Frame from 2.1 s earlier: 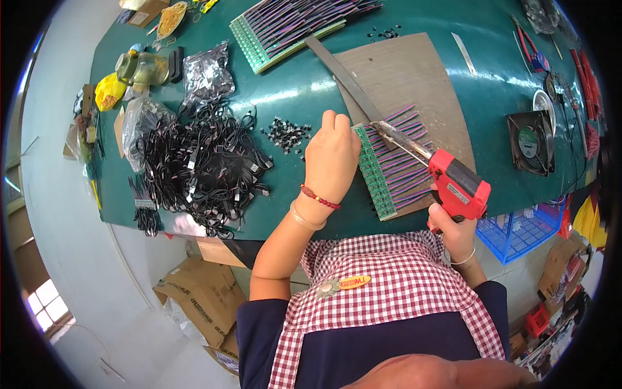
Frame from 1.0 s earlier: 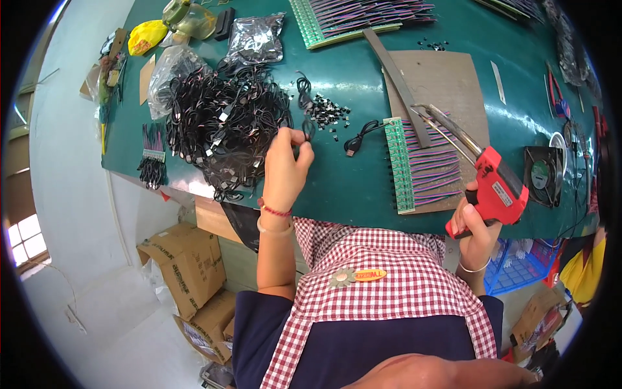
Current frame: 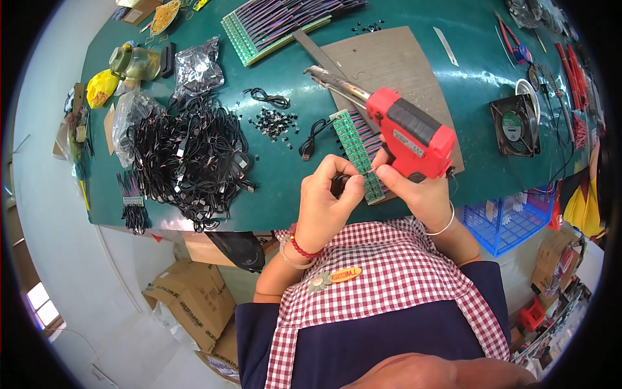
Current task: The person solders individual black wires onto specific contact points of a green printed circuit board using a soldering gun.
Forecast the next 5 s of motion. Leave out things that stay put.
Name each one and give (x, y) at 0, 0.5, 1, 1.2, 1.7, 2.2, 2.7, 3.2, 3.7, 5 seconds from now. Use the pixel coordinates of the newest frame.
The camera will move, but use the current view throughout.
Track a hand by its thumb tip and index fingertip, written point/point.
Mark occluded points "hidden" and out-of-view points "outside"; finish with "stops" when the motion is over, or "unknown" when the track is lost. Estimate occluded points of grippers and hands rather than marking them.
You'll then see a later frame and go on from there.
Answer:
red soldering gun: (408, 133) (400, 145) (410, 148) (397, 165) (419, 147) (431, 144) (423, 125) (418, 125) (450, 159) (436, 171)
coiled black USB cable: (340, 183) (349, 184) (349, 186) (348, 187) (357, 192) (353, 185) (355, 187) (353, 184) (334, 129) (339, 124)
left hand: (360, 177)/(351, 178) (364, 180)/(356, 178) (368, 179)/(363, 181) (367, 180)/(360, 182) (368, 185)/(368, 182) (364, 178)/(360, 177) (369, 181)/(368, 177) (366, 176)/(363, 173) (336, 127)/(334, 128) (338, 127)/(332, 127)
right hand: (382, 166)/(382, 153) (377, 176)/(384, 147) (381, 177)/(385, 155) (380, 182)/(387, 150) (386, 183)/(389, 152) (387, 178)/(399, 143) (393, 170)/(395, 139) (384, 161)/(390, 136) (430, 179)/(427, 162) (415, 195)/(417, 181)

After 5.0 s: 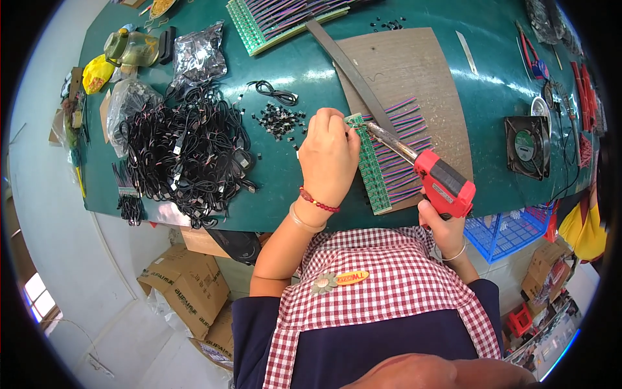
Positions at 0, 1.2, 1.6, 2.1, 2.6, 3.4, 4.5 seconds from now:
red soldering gun: (443, 183) (443, 187) (438, 191) (443, 189) (443, 189) (446, 190) (455, 176)
coiled black USB cable: (348, 126) (293, 133) (293, 129) (292, 128) (291, 128) (292, 124) (319, 147)

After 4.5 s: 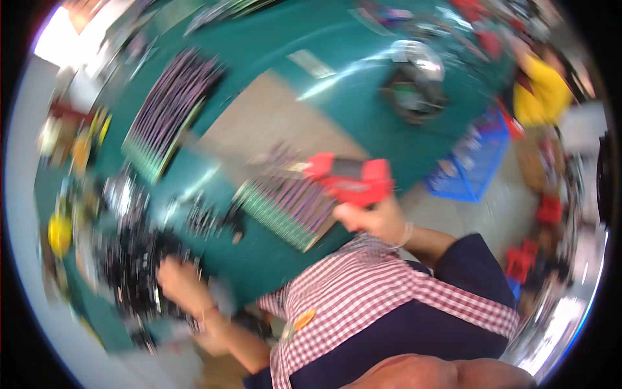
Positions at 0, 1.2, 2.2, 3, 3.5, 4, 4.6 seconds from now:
red soldering gun: (350, 178) (307, 176) (300, 199) (298, 191) (302, 187) (300, 184) (358, 179)
coiled black USB cable: hidden (183, 264) (288, 246) (283, 246) (283, 239) (290, 238) (251, 200)
left hand: (183, 267)/(181, 264) (196, 265)/(189, 257) (292, 242)/(293, 240) (285, 240)/(283, 239) (285, 236)/(282, 234) (288, 235)/(284, 234) (247, 203)/(245, 207)
right hand: (338, 212)/(335, 196) (308, 214)/(307, 201) (302, 231)/(296, 214) (300, 229)/(294, 217) (297, 227)/(294, 220) (293, 223)/(291, 212) (350, 207)/(340, 191)

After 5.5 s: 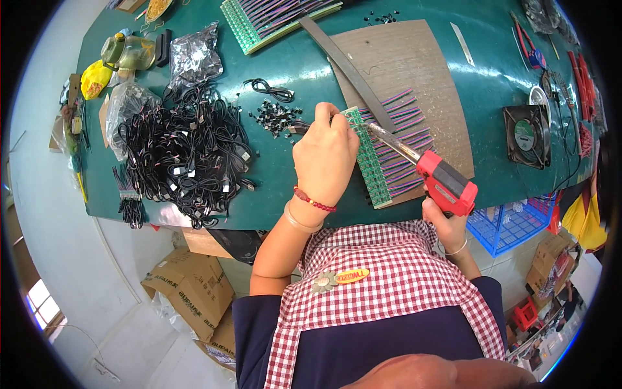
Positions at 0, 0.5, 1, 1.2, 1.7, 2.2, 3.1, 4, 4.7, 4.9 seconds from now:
red soldering gun: (446, 183) (449, 185) (452, 189) (448, 189) (453, 189) (457, 187) (481, 180) (459, 147) (411, 157) (413, 161)
coiled black USB cable: hidden hidden hidden hidden hidden hidden (232, 145) (378, 197) (386, 198) (389, 198)
left hand: (345, 127)/(341, 132) (345, 128)/(341, 131) (345, 127)/(341, 129) (345, 127)/(341, 129) (346, 126)/(340, 130) (344, 126)/(339, 128) (243, 148)/(233, 132) (390, 195)/(386, 186) (376, 192)/(379, 188) (377, 193)/(380, 189)
right hand: (423, 203)/(427, 189) (426, 205)/(429, 187) (427, 208)/(430, 190) (424, 209)/(428, 195) (427, 208)/(430, 200) (432, 205)/(434, 183) (455, 197)/(453, 173) (405, 178)/(417, 147) (398, 189)/(401, 163) (397, 192)/(403, 157)

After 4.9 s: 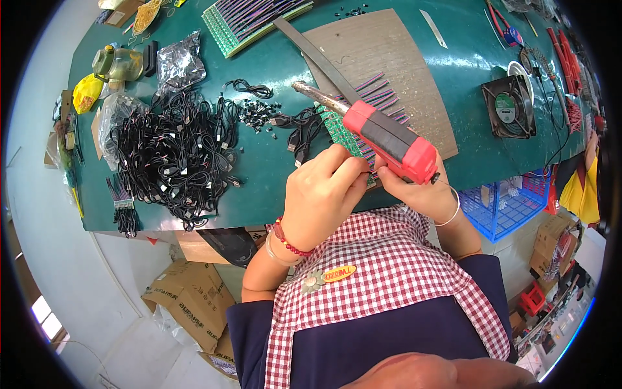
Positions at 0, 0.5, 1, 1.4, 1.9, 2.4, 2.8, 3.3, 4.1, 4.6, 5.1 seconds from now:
red soldering gun: (391, 140) (409, 120) (401, 116) (399, 116) (396, 120) (446, 129) (436, 160) (436, 163) stops
coiled black USB cable: (370, 179) (346, 178) (346, 179) (341, 175) (346, 181) (308, 118) (310, 112) stops
left hand: (358, 174)/(360, 170) (359, 172)/(354, 172) (359, 169)/(354, 168) (353, 167)/(353, 160) (357, 168)/(358, 163) (323, 131)/(321, 130) (324, 123)/(320, 123) stops
right hand: (379, 173)/(381, 138) (376, 163)/(380, 131) (374, 168)/(374, 133) (380, 165)/(377, 133) (374, 166)/(376, 141) (417, 160)/(416, 137) (418, 182)/(417, 164) (416, 186)/(415, 171) (414, 188)/(415, 172) stops

